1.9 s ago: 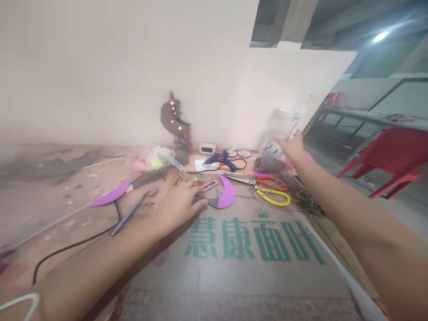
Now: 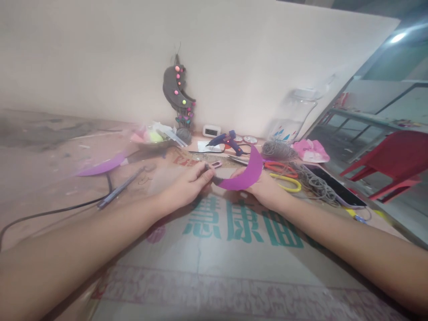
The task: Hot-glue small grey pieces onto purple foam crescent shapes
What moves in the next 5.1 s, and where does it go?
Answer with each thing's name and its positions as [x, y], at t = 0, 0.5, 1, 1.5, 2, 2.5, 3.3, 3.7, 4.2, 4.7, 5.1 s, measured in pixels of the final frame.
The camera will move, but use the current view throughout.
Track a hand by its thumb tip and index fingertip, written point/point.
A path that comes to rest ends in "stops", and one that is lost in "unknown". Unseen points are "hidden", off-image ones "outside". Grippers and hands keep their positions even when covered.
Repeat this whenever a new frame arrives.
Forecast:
purple foam crescent with grey tip: [246, 178] [246, 197] [245, 197] [246, 200] [226, 217] [226, 207] [226, 204] [230, 204] [221, 204] [215, 208] [213, 209]
blue hot glue gun: [225, 140] [225, 140] [225, 140] [225, 140] [225, 140] [225, 140] [224, 139] [232, 131] [271, 165] [258, 187] [256, 187]
left hand: [215, 171]/[210, 182] [219, 175]/[212, 187] [218, 176]/[210, 187] [218, 177]/[212, 187] [214, 180]/[217, 180] [219, 175]/[218, 171] [219, 178]/[215, 183] [220, 177]/[215, 184] [216, 173]/[210, 181] stops
right hand: [230, 182]/[227, 184] [232, 186]/[223, 179] [232, 189]/[230, 188] [229, 186]/[229, 191] [228, 191]/[227, 196] [229, 183]/[231, 189] [225, 150]/[228, 146] [229, 140]/[229, 144] [260, 173]/[259, 180] [248, 196]/[256, 197] [244, 195]/[257, 197]

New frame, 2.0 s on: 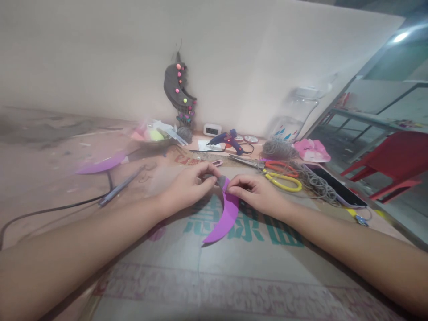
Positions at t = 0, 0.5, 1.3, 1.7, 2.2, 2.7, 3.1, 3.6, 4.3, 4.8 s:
purple foam crescent with grey tip: [229, 215] [225, 207] [224, 211] [227, 210] [225, 206] [222, 209] stops
blue hot glue gun: [226, 139] [226, 139] [225, 138] [233, 130] [272, 163] [259, 186] [257, 186] [256, 188] [256, 187] [258, 184]
left hand: [215, 179]/[218, 179] [220, 174]/[218, 170] [220, 177]/[216, 182] [221, 176]/[215, 183] [217, 172]/[211, 180] stops
right hand: [228, 190]/[227, 195] [230, 182]/[232, 188] [226, 149]/[229, 145] [230, 139]/[230, 143] [261, 172]/[260, 180] [249, 195]/[257, 196] [245, 194]/[258, 196] [245, 196]/[257, 196] [245, 196]/[258, 196] [247, 192]/[258, 193]

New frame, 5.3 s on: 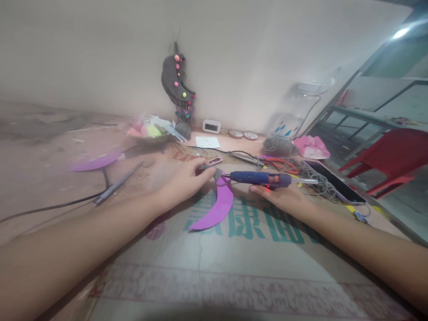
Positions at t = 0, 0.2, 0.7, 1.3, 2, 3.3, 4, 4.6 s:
purple foam crescent with grey tip: [223, 205] [223, 205] [223, 206] [224, 204] [225, 205] [227, 208] [229, 217] [229, 222]
blue hot glue gun: [261, 179] [261, 178] [262, 176] [278, 150] [226, 135] stops
left hand: [217, 170]/[210, 178] [217, 170]/[210, 179] [218, 170]/[211, 179] [217, 170]/[212, 178] [218, 170]/[213, 179] [219, 173]/[213, 182] [223, 181]/[217, 188] [225, 186]/[218, 192]
right hand: [254, 187]/[255, 186] [255, 186]/[254, 185] [253, 184]/[255, 182] [270, 158]/[262, 173] [226, 140]/[229, 144] [240, 178]/[239, 183] [239, 179]/[240, 187] [238, 180]/[238, 187]

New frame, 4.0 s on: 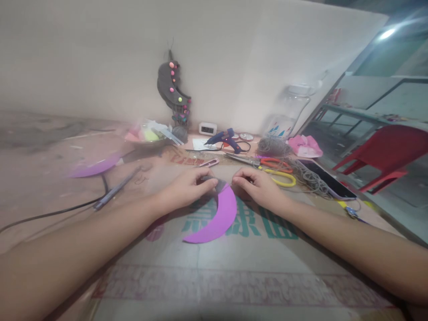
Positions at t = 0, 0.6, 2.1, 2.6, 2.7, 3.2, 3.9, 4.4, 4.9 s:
purple foam crescent with grey tip: [225, 217] [226, 222] [225, 203] [227, 209] [227, 211] [228, 218] [229, 217] [226, 197] [230, 179]
left hand: [219, 182]/[213, 189] [221, 186]/[215, 193] [214, 170]/[209, 178] [217, 173]/[211, 186] [217, 175]/[211, 187] [219, 180]/[213, 190] [219, 181]/[214, 191] [212, 167]/[211, 169] [216, 171]/[208, 186]
right hand: [234, 179]/[236, 187] [233, 180]/[234, 188] [234, 180]/[236, 192] [237, 176]/[237, 170] [233, 183]/[231, 168] [234, 181]/[236, 187] [230, 185]/[229, 191] [230, 191]/[235, 193] [240, 186]/[238, 188]

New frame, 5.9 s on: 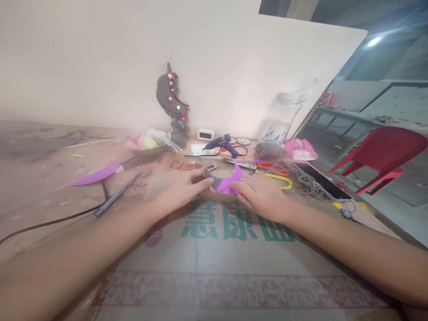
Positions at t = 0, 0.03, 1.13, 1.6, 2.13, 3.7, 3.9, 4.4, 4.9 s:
purple foam crescent with grey tip: [229, 182] [229, 182] [241, 192] [244, 192] [245, 196] [245, 195] [243, 194] [226, 167] [237, 181]
small thread snips: [210, 168] [210, 168] hidden [242, 172] [237, 181] [237, 175] [230, 172] [226, 174] [221, 177]
left hand: [214, 180]/[209, 190] [213, 180]/[208, 189] [214, 184]/[210, 193] [215, 186]/[213, 192] [214, 188]/[211, 195] [216, 187]/[214, 194] [217, 187]/[217, 192] [206, 170]/[199, 181] [213, 177]/[205, 189]
right hand: [237, 193]/[234, 193] [235, 195]/[233, 194] [222, 141]/[217, 142] [241, 178]/[238, 172] [241, 182]/[231, 183] [242, 178]/[234, 174] [236, 177]/[228, 167] [236, 169]/[225, 166] [229, 152]/[228, 143]

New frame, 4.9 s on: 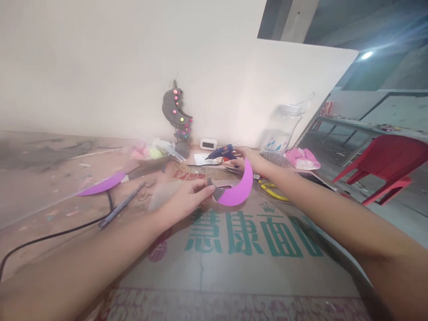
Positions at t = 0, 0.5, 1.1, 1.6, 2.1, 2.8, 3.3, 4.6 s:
purple foam crescent with grey tip: [241, 192] [239, 191] [224, 180] [227, 179] stops
blue hot glue gun: [222, 152] [229, 144] [260, 178] [245, 196] [244, 197] [242, 198] [243, 198] [246, 194]
left hand: [217, 188]/[209, 199] [215, 187]/[208, 199] [205, 178]/[200, 192] stops
right hand: [231, 162]/[230, 152] [231, 154]/[233, 153] [252, 185]/[248, 187] [241, 202]/[247, 200] unknown

